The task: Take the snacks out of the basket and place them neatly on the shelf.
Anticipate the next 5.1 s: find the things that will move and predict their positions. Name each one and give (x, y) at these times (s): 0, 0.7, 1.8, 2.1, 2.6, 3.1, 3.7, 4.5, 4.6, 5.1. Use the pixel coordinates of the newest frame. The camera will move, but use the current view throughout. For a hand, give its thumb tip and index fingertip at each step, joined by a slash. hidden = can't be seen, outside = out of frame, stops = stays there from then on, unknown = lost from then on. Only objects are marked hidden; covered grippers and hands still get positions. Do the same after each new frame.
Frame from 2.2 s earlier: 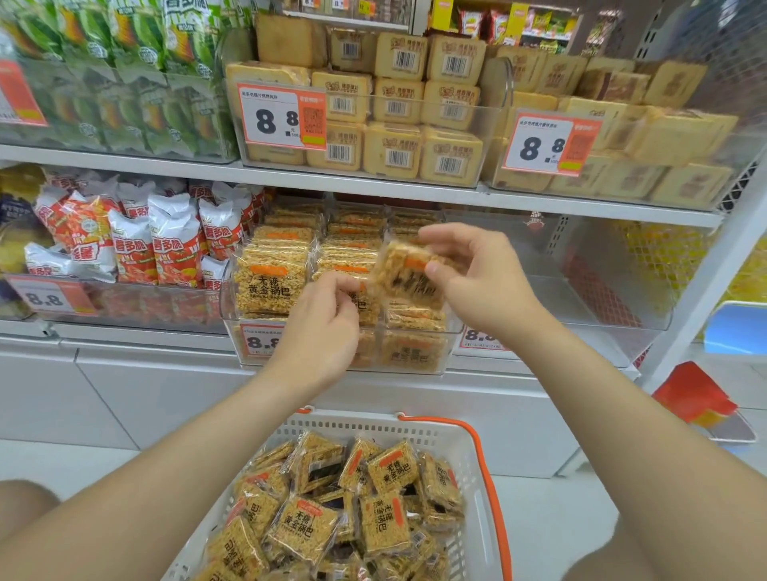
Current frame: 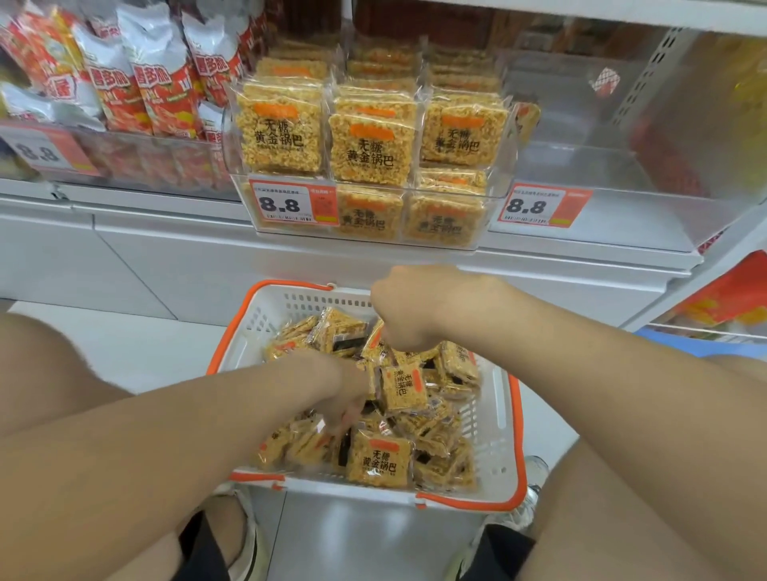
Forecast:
rice cracker packet with orange label: hidden (419, 248) (591, 114) (552, 120) (507, 124) (510, 122) (520, 124) stops
rice cracker packet with orange label: (340, 380) (340, 380) (340, 380) (340, 380) (340, 380) (340, 380) (340, 380) (355, 387) (357, 388) (404, 343)
left hand: (339, 431)/(341, 427) (416, 200)/(405, 175) (503, 182)/(532, 153) (505, 205)/(515, 156) (500, 203)/(499, 181) (497, 205)/(497, 184) (468, 244)/(471, 246) (363, 384)/(380, 352) (359, 398)/(370, 353) (418, 363)/(417, 306)
right hand: (400, 317)/(411, 321) (400, 217)/(429, 212) (604, 101)/(612, 92) (562, 120)/(567, 107) (523, 123)/(524, 115) (516, 131)/(519, 126) (580, 93)/(554, 97) (455, 299)/(441, 300) (443, 294)/(431, 295) (451, 269)/(444, 272)

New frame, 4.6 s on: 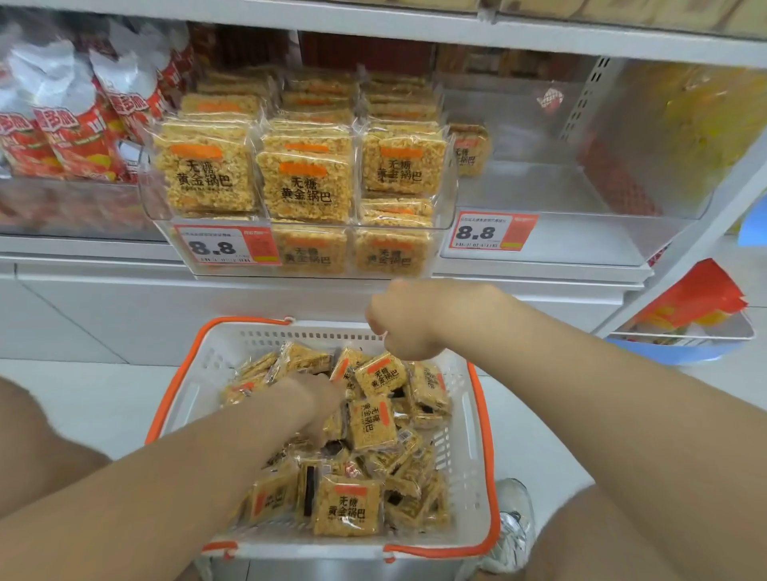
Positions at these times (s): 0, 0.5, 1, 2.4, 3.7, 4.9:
rice cracker packet with orange label: (326, 424) (371, 373) (421, 338) (516, 141) (473, 171) (469, 170)
left hand: (322, 441)/(334, 390) (380, 400)/(378, 337) (445, 379)/(427, 308) (446, 244)/(463, 185) (423, 252)/(451, 222) (448, 257)/(473, 197)
right hand: (397, 330)/(386, 330) (402, 305)/(398, 305) (435, 324)/(450, 313) (536, 138)/(534, 135) (509, 163)/(496, 156) (481, 170)/(489, 160)

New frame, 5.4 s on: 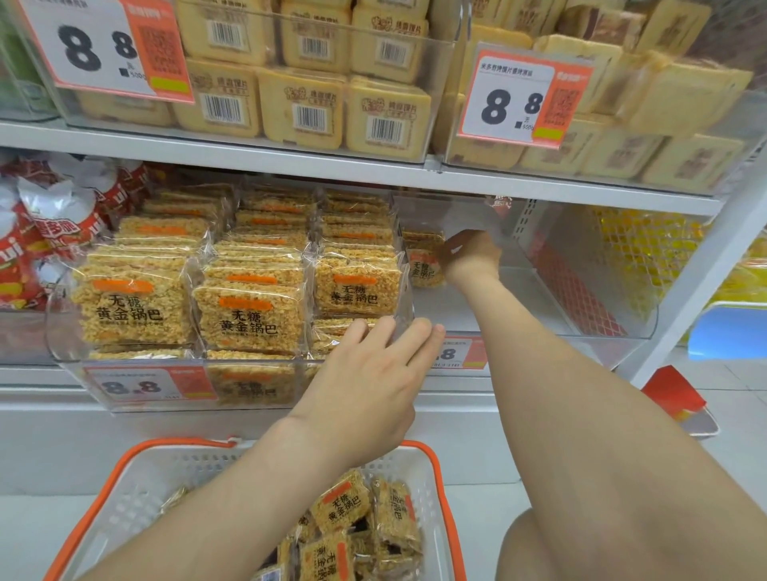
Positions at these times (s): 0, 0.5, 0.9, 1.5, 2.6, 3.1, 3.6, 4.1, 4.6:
rice cracker packet with orange label: (326, 559) (326, 559) (326, 559) (326, 559) (326, 559) (346, 567) (360, 529) (418, 486) (433, 429)
left hand: (404, 390)/(430, 322) (401, 392)/(430, 327) (390, 407)/(422, 359) (387, 403)/(401, 381) (367, 501)/(360, 498) outside (378, 548)/(362, 524) (454, 495)/(404, 472) (426, 483)/(415, 387)
right hand: (446, 248)/(448, 249) (433, 273)/(438, 236) (433, 282)/(438, 268) (444, 258)/(440, 251) (444, 343)/(455, 364) (395, 494)/(383, 487) (400, 462)/(416, 474) (417, 474)/(422, 474) (450, 393)/(447, 405)

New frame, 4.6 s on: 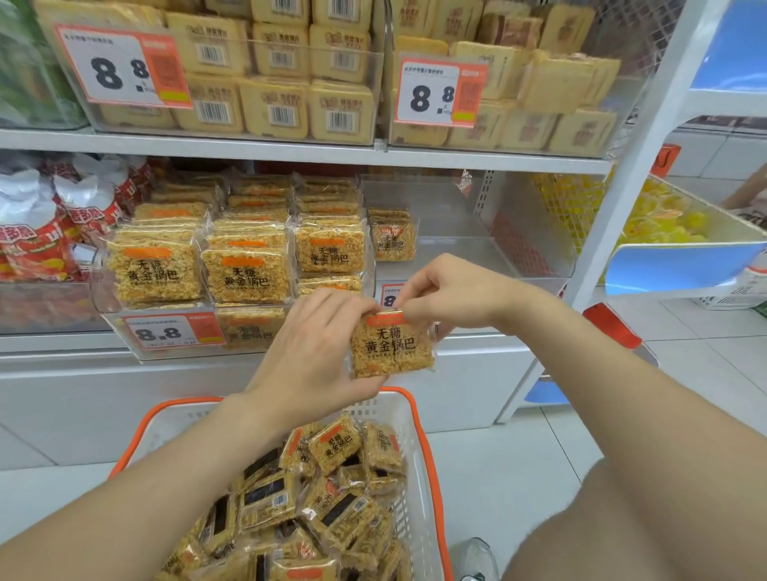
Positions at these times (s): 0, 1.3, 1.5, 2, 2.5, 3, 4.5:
rice cracker packet with orange label: (392, 344) (391, 247) stops
rice cracker packet with orange label: (304, 571) (304, 571) (304, 571) (304, 571) (304, 571) (304, 571) (383, 362)
left hand: (386, 377)/(375, 311) (370, 323)/(392, 275) (372, 322)/(391, 273) (371, 326)/(392, 273) (358, 325)/(386, 296) (361, 402)/(351, 406) (363, 308)/(368, 313)
right hand: (400, 312)/(400, 323) (385, 249)/(411, 229) (383, 240)/(418, 204) (386, 234)/(408, 237) (400, 246)/(430, 234) (412, 262)/(420, 257) (406, 363)/(393, 340)

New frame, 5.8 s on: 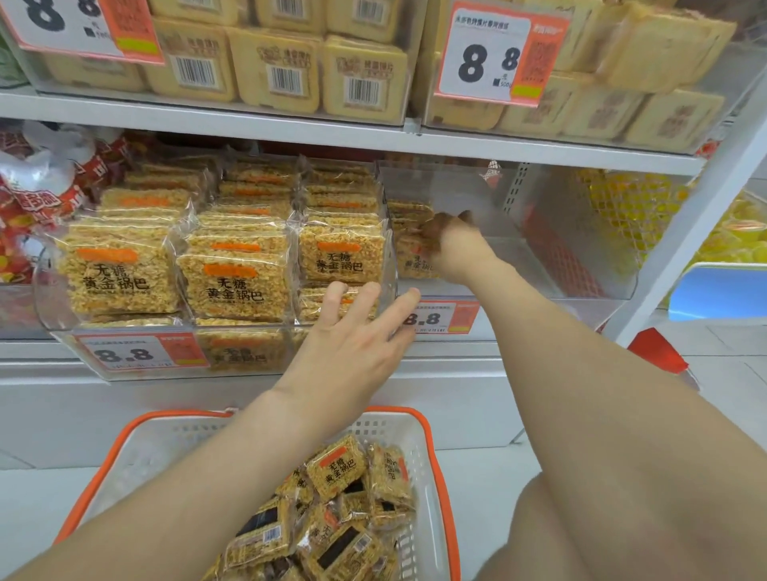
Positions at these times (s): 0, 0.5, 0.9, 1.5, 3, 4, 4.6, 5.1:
rice cracker packet with orange label: (415, 253) (414, 254) (417, 257) (414, 268) (414, 268) (414, 268) hidden hidden
rice cracker packet with orange label: (259, 532) (259, 532) (259, 532) (259, 532) (296, 504) (383, 408) (381, 316) (440, 269)
left hand: (355, 360)/(394, 328) (359, 375)/(373, 362) (361, 373)/(377, 355) (350, 423)/(355, 416) (307, 476)/(304, 457) (362, 339)/(333, 394) (360, 327)/(352, 299) (398, 314)/(381, 258)
right hand: (423, 250)/(434, 236) (409, 244)/(438, 240) (407, 249)/(447, 251) (436, 238)/(433, 250) (351, 407)/(346, 401) (378, 420)/(365, 391) (403, 316)/(404, 284) (453, 267)/(442, 256)

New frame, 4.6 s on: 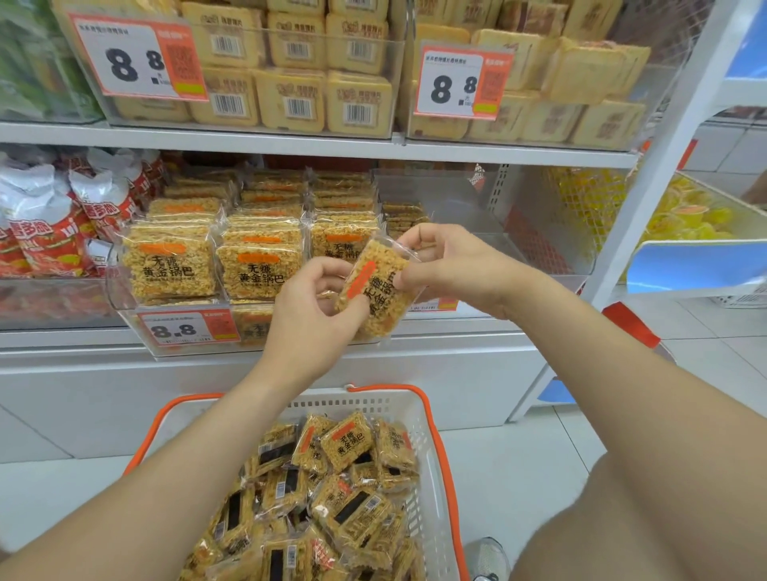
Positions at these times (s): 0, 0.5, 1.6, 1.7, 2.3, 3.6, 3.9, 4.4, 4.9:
rice cracker packet with orange label: (380, 286) (427, 250) (411, 252) stops
rice cracker packet with orange label: (348, 440) (348, 440) (348, 440) (348, 440) (348, 440) (354, 438) (372, 437) (405, 373) (443, 271)
left hand: (364, 295)/(357, 273) (393, 284)/(378, 241) (379, 319)/(399, 269) (379, 319)/(400, 266) (369, 324)/(383, 317) (337, 450)/(351, 451) (352, 408)/(354, 396) (388, 350)/(389, 331) (376, 294)/(390, 283)
right hand: (397, 286)/(397, 262) (436, 248)/(428, 241) (405, 254)/(436, 226) (403, 254)/(439, 224) (439, 226)/(446, 236) (363, 369)/(369, 377) (400, 359)/(390, 360) (438, 346)/(412, 348) (442, 237)/(464, 253)

